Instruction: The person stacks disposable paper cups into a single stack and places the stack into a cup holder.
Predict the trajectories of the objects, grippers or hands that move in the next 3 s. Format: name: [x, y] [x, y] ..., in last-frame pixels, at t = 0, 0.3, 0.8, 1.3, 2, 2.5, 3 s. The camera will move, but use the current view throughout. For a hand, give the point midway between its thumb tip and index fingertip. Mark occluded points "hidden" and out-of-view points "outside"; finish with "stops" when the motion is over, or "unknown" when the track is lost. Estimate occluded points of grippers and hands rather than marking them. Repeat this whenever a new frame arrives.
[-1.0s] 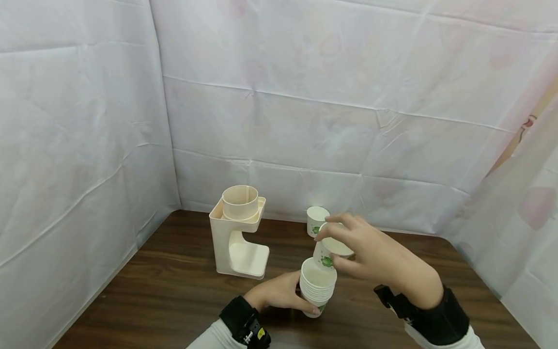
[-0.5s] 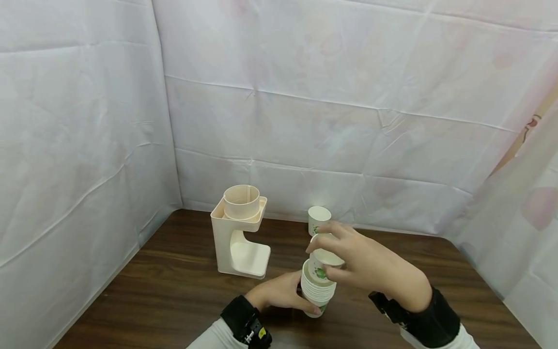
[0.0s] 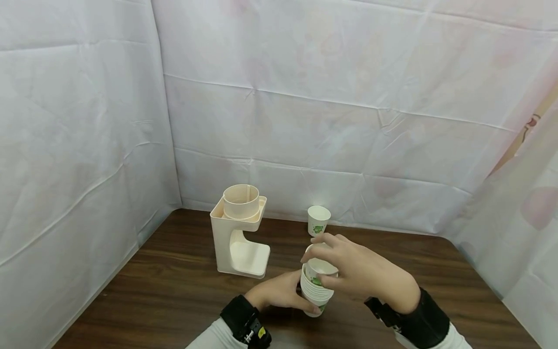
right hand: [312, 273] [309, 279] [306, 283] [304, 283] [312, 277] [317, 257] unknown

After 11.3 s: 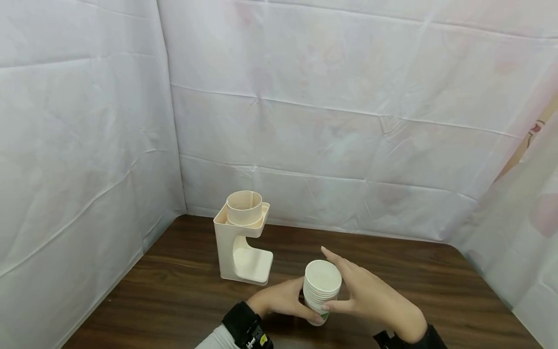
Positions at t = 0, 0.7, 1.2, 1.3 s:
left hand: [323, 303] [315, 297] [313, 295] unknown
right hand: [323, 280] [325, 292] [321, 294] unknown

